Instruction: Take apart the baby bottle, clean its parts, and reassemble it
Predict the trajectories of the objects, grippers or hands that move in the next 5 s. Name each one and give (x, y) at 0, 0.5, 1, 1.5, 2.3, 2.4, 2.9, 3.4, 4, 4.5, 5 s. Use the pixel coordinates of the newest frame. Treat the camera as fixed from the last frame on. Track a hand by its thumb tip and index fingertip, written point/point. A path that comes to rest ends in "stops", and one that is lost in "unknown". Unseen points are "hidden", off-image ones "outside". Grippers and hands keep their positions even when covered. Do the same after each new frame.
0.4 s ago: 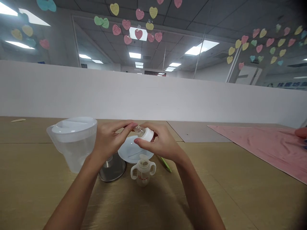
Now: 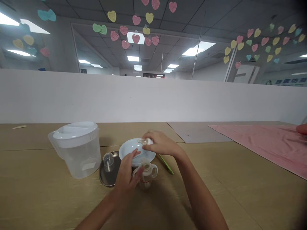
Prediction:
white bottle collar ring: (149, 142) (143, 160) (142, 168) (142, 168) (142, 168) (142, 167) (142, 168) (142, 172) (140, 171) stops
clear silicone nipple: (142, 141) (144, 153) (145, 160) hidden hidden hidden hidden hidden hidden hidden hidden
clear dome bottle cap: (109, 161) (109, 161) (109, 161) (109, 161) (109, 161) (109, 161) (109, 161) (109, 161) (114, 153) (118, 147) (141, 151)
baby bottle with two handles: (146, 174) (145, 174) (144, 176) (144, 176) (144, 176) (144, 176) (144, 176) (144, 177) (141, 179) (141, 178) (141, 176)
left hand: (142, 164)/(138, 149) (146, 175)/(136, 153) (146, 176)/(138, 155) (146, 176)/(141, 159) (147, 176)/(142, 159) (147, 176)/(141, 158) (147, 176)/(141, 160) (148, 176)/(139, 159) (117, 157)/(119, 150) (118, 156)/(114, 148) (141, 174)/(133, 152)
right hand: (144, 146)/(143, 144) (143, 156)/(141, 155) (148, 163)/(141, 163) (138, 158)/(145, 159) (142, 157)/(137, 151) (141, 154)/(138, 153) (139, 159)/(137, 152) (135, 164)/(142, 160) (129, 168)/(139, 155) (127, 159)/(125, 142) (141, 157)/(136, 142)

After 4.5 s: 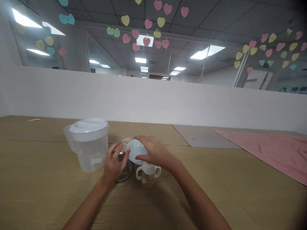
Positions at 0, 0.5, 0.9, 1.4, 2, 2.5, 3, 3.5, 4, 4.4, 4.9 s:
white bottle collar ring: (149, 167) (149, 167) (149, 167) (149, 167) (149, 167) (149, 167) (149, 167) (149, 168) (149, 167) (150, 167) (151, 147)
clear silicone nipple: hidden hidden hidden hidden hidden (150, 160) (150, 160) (150, 161) (150, 162) (150, 162) (153, 143)
clear dome bottle cap: (126, 145) (150, 150) (150, 161) (149, 161) (151, 160) (154, 147) (152, 153) hidden hidden hidden hidden
left hand: (126, 153)/(123, 145) (147, 173)/(141, 151) (152, 176)/(145, 153) (151, 176)/(147, 158) (153, 177)/(149, 160) (153, 177)/(150, 161) (153, 177)/(150, 159) (152, 177)/(151, 161) (151, 176)/(148, 157) (151, 176)/(146, 154) (151, 177)/(145, 153)
right hand: (136, 157)/(134, 141) (149, 156)/(145, 141) (154, 170)/(147, 156) (154, 170)/(147, 155) (155, 170)/(148, 155) (155, 157)/(151, 142) (147, 156)/(150, 154) (148, 169)/(149, 163) (155, 168)/(142, 166) (151, 157)/(152, 159) (159, 142)/(154, 143)

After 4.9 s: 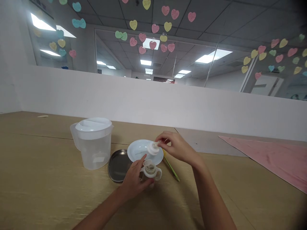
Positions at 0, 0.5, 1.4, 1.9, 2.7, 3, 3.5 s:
white bottle collar ring: (153, 149) (165, 166) (165, 166) hidden hidden (135, 156) (132, 164)
clear silicone nipple: (155, 145) (157, 142) (158, 139) hidden hidden (133, 154) (134, 160)
left hand: (152, 179)/(146, 155) (152, 179)/(146, 154) (153, 179)/(146, 154) (153, 179)/(148, 154) (139, 171)/(140, 160) (135, 164)/(132, 150) (135, 168)/(132, 154)
right hand: (161, 145)/(157, 145) (152, 154)/(148, 154) (157, 140)/(157, 137) (150, 160)/(148, 153) (129, 157)/(126, 160) (127, 157)/(136, 155) (130, 153)/(136, 161)

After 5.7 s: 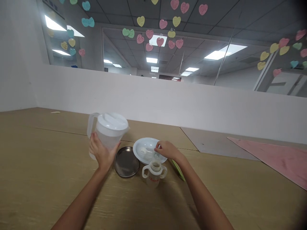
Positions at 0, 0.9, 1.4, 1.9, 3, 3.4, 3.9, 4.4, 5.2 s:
thin straw with white weight: hidden hidden (151, 151) (151, 151) (152, 152) (151, 150) (152, 144) (152, 142) (155, 142)
clear pitcher with white lid: (108, 136) (117, 137) hidden hidden (102, 138) stops
yellow sponge brush with green handle: (176, 168) (176, 168) (176, 168) (174, 163) (184, 158) (179, 151) (168, 148) (169, 149) (171, 151)
left hand: (119, 141)/(94, 132) (126, 146)/(116, 134) unknown
right hand: (155, 149)/(156, 149) (157, 148)/(158, 149) (160, 145)/(160, 146) (174, 160)/(175, 162) (183, 162)/(183, 164) (179, 158)/(179, 156) (170, 154)/(169, 150) (171, 155)/(170, 152) (173, 157)/(171, 152)

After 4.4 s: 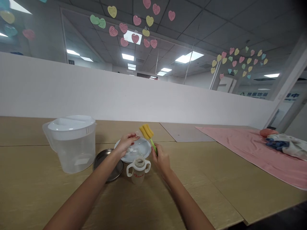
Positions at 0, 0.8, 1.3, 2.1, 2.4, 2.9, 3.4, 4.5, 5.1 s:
clear silicone nipple: (140, 151) (140, 151) (140, 151) (140, 151) (140, 151) (140, 151) (140, 151) (140, 151) (139, 140)
clear dome bottle cap: (133, 153) (133, 153) (133, 153) (133, 153) (131, 145) (129, 129) (139, 136) hidden (113, 158)
thin straw with white weight: (134, 139) (139, 139) (144, 143) (114, 158) (102, 164) stops
left hand: (140, 136)/(139, 136) (138, 129)/(138, 137) (140, 133)/(137, 135) unknown

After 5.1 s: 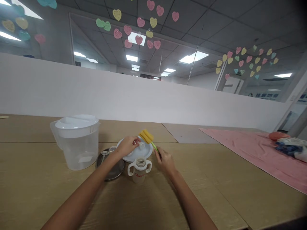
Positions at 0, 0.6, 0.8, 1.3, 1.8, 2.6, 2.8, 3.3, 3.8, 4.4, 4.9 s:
white bottle collar ring: (128, 151) (128, 151) (128, 151) (129, 150) (139, 138) (141, 133) (140, 132) (141, 134) (140, 134) (124, 137) (109, 161)
clear silicone nipple: (141, 141) (127, 138) (113, 154) (113, 166) stops
yellow sponge brush with green handle: (153, 144) (150, 148) (152, 145) (151, 145) (153, 145) (151, 147) (146, 151) (159, 139) (159, 141) (156, 141) (155, 142)
left hand: (138, 145)/(141, 144) (125, 137)/(123, 138) (112, 151)/(111, 150) (124, 150)/(125, 151) (139, 137)/(139, 139) (141, 133)/(141, 134) (140, 133)/(140, 133) (140, 135)/(140, 135) (139, 134)/(140, 135) (128, 139)/(128, 133) (117, 161)/(113, 159)
right hand: (156, 151)/(154, 149) (154, 153)/(152, 151) (156, 151)/(154, 149) (155, 152)/(154, 150) (156, 151)/(155, 150) (153, 154)/(151, 153) (152, 156)/(149, 153) (161, 148)/(160, 145) (160, 149)/(159, 145) stops

